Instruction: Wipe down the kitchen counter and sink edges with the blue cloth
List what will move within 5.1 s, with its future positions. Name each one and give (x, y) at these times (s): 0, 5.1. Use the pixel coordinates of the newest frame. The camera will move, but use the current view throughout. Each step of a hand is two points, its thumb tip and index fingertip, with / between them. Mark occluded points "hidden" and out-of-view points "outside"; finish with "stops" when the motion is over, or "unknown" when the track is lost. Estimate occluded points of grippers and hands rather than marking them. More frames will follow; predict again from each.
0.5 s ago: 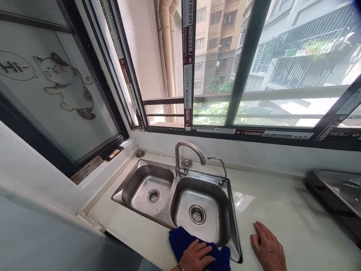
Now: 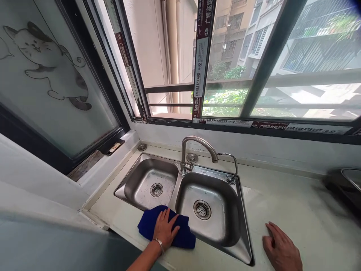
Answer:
blue cloth: (167, 227) (172, 178)
left hand: (178, 227)/(179, 216) (173, 168)/(173, 167)

